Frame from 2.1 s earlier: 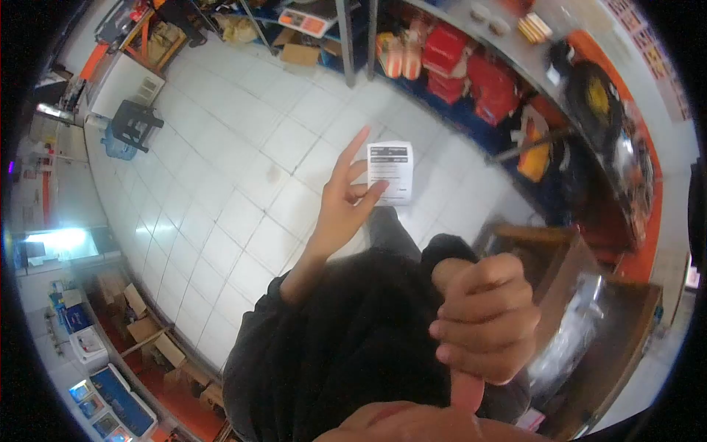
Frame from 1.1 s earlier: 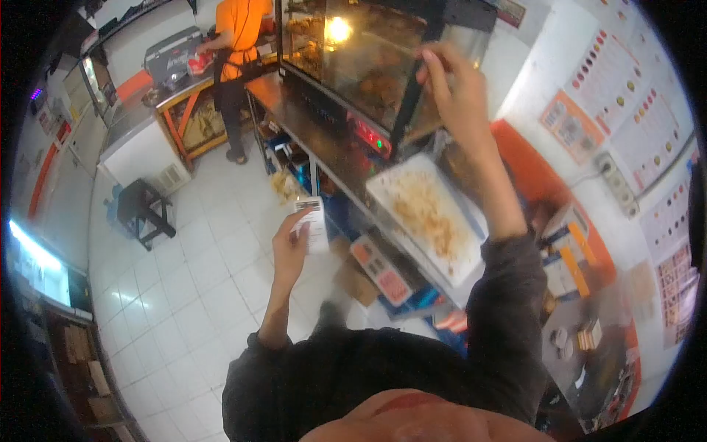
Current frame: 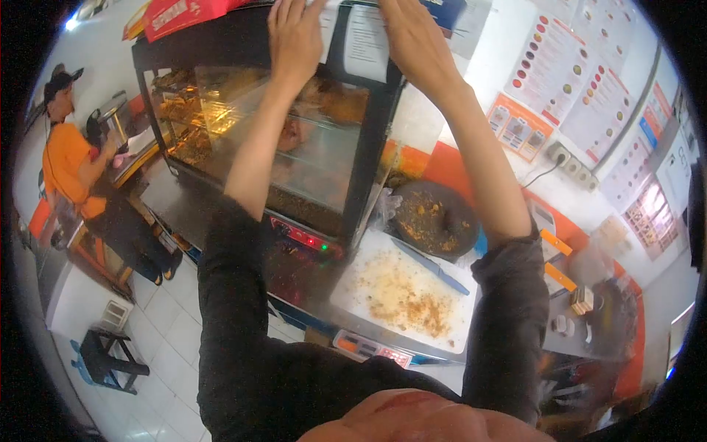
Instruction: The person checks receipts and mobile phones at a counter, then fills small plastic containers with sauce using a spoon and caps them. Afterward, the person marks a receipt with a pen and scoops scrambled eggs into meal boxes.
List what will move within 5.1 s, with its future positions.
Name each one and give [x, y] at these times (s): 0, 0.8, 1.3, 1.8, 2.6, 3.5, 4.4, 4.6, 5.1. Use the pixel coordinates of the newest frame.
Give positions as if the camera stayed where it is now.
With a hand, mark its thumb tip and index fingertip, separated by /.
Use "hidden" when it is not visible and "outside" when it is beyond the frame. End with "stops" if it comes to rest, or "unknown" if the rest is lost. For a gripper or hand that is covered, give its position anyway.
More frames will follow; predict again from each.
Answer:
small clear lidded sauce container: hidden [569, 328] [569, 328] [569, 328] hidden [584, 340] [590, 332] [592, 328] [595, 327]
left hand: [319, 13]/outside [535, 288]/[549, 241] [597, 415]/[589, 424] [639, 326]/[636, 328] [586, 332]/[586, 327] [586, 351]/[591, 336] [595, 327]/[589, 327] [597, 323]/[589, 325] [599, 321]/[595, 323]
right hand: [390, 19]/outside [624, 362]/[632, 356] unknown

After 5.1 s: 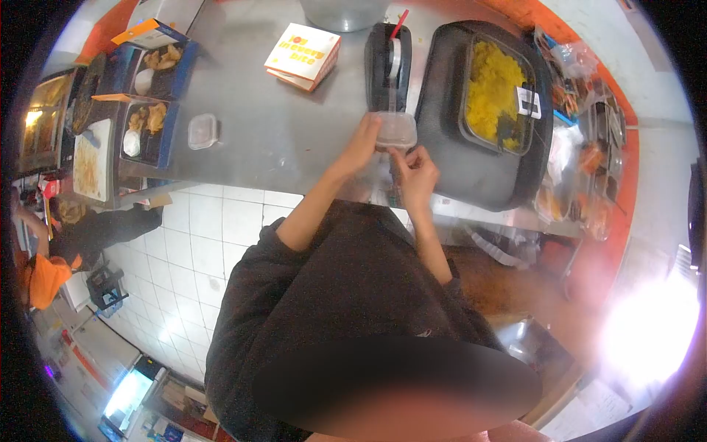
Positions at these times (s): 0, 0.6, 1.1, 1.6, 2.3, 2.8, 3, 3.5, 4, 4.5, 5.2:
small clear lidded sauce container: [395, 129] [395, 148] [367, 151] [272, 153] [257, 133] [254, 116] stops
small clear lidded sauce container: [203, 131] [203, 131] [203, 131] [203, 131] [203, 131] [205, 133] [204, 135] [291, 152] [385, 167] [391, 141] [393, 134]
left hand: [376, 116]/[385, 119] [381, 133]/[377, 125] [351, 152]/[343, 130] [249, 147]/[252, 138] [233, 137]/[234, 128] [205, 126]/[195, 122] [201, 128]/[196, 128] [271, 145]/[276, 141] [364, 160]/[370, 148] [378, 123]/[381, 137] [373, 112]/[387, 133]
right hand: [400, 150]/[404, 158] [393, 111]/[383, 119] [368, 127]/[359, 118] [252, 173]/[250, 135] [245, 160]/[244, 121] [268, 148]/[266, 110] [273, 139]/[277, 116] [300, 135]/[294, 144] [400, 144]/[398, 149] [406, 107]/[400, 113] [394, 158]/[400, 163]

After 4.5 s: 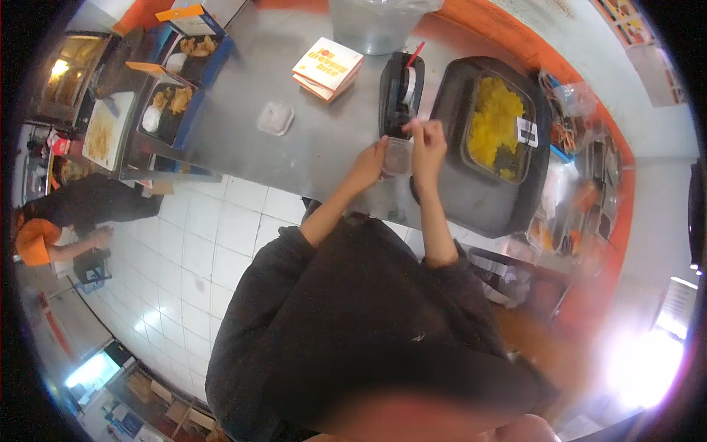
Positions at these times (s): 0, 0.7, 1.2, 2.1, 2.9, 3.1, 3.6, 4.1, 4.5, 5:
small clear lidded sauce container: [397, 157] [399, 150] [400, 151] [381, 182] [319, 149] [312, 138] stops
red pen: [415, 54] [415, 54] [415, 54] hidden hidden hidden [386, 202] stops
left hand: [387, 136]/[388, 152] [384, 127]/[394, 149] [389, 134]/[394, 146] [373, 169]/[371, 175] [309, 137]/[302, 130] [308, 125]/[298, 110] [361, 172]/[364, 160] [355, 178]/[362, 156] stops
right hand: [414, 122]/[408, 129] [398, 172]/[402, 178] [423, 154]/[420, 152] [392, 150]/[384, 158] [419, 79]/[428, 74] [403, 65]/[414, 64] [385, 177]/[389, 180] [369, 170]/[374, 175] stops

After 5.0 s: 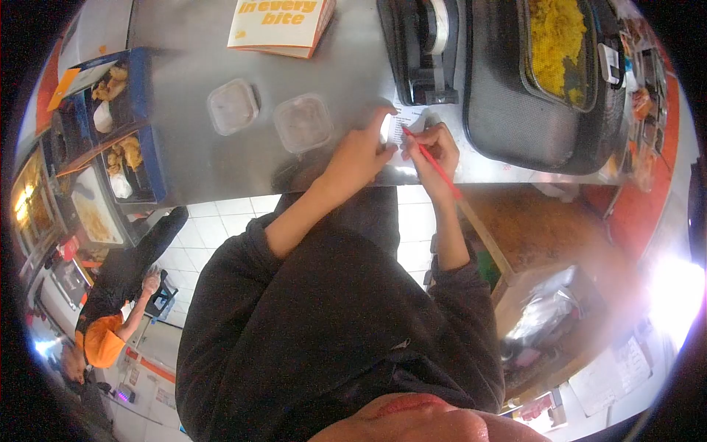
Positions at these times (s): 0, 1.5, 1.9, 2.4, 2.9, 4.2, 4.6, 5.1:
red pen: [433, 162] [420, 185] [417, 182] [409, 182] [409, 183] [463, 181] [416, 185] [488, 178]
right hand: [407, 141]/[415, 145] [402, 156]/[413, 167] [404, 152]/[411, 164] [396, 154]/[404, 163] [398, 152]/[405, 163] [457, 137]/[462, 141] [405, 154]/[411, 159] [490, 133]/[486, 136]

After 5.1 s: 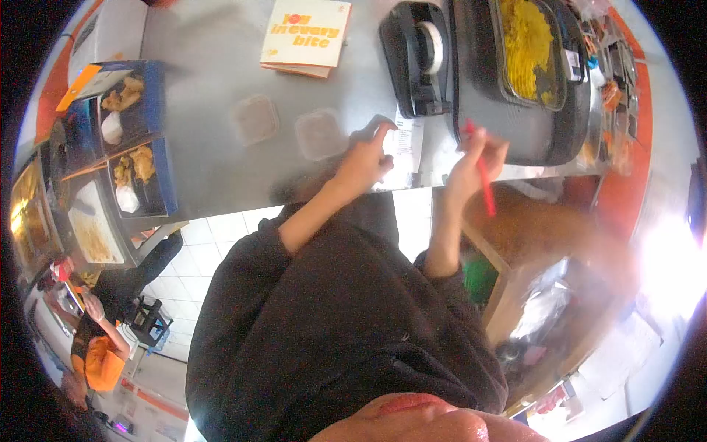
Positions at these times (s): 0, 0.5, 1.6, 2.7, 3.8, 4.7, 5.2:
small clear lidded sauce container: [255, 119] [255, 119] [248, 109] [315, 55] [516, 319] [540, 324] [540, 324]
small clear lidded sauce container: [321, 135] [321, 135] [305, 66] [315, 65] [510, 315] [535, 319] [535, 319]
red pen: [482, 169] outside stops
white paper food box with orange lettering: [305, 36] [305, 36] [305, 36] [297, 70] [515, 294] [527, 305] [527, 305]
left hand: [390, 163]/[394, 132] [369, 194]/[371, 168] [248, 141]/[239, 89] [279, 32]/[280, 23] [525, 305]/[529, 279] [536, 299]/[537, 282] [507, 301]/[507, 293]
right hand: [480, 131]/[477, 135] [416, 2]/[454, 4] [287, 93]/[291, 22] [350, 28]/[316, 31] [527, 324]/[521, 305] [512, 345]/[511, 336] [484, 375]/[484, 376]

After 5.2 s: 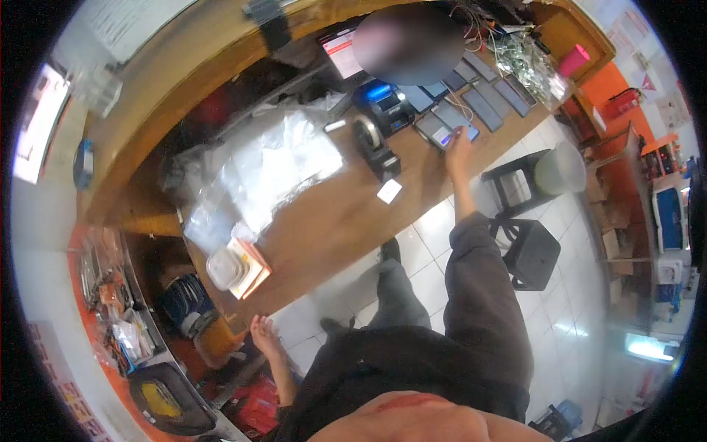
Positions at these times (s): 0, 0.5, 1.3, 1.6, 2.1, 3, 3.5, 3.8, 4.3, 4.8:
left hand: [256, 323]/[256, 316] [311, 227]/[313, 224] [322, 223]/[327, 222] [317, 301]/[321, 297] [325, 438]/[322, 436] outside outside outside [220, 435]/[220, 428] [191, 418]/[190, 412]
right hand: [452, 137]/[455, 132] [455, 130]/[454, 123] [424, 65]/[419, 60] [428, 154]/[433, 147] [292, 371]/[293, 370] outside outside outside [178, 393]/[174, 387] [174, 384]/[174, 383]

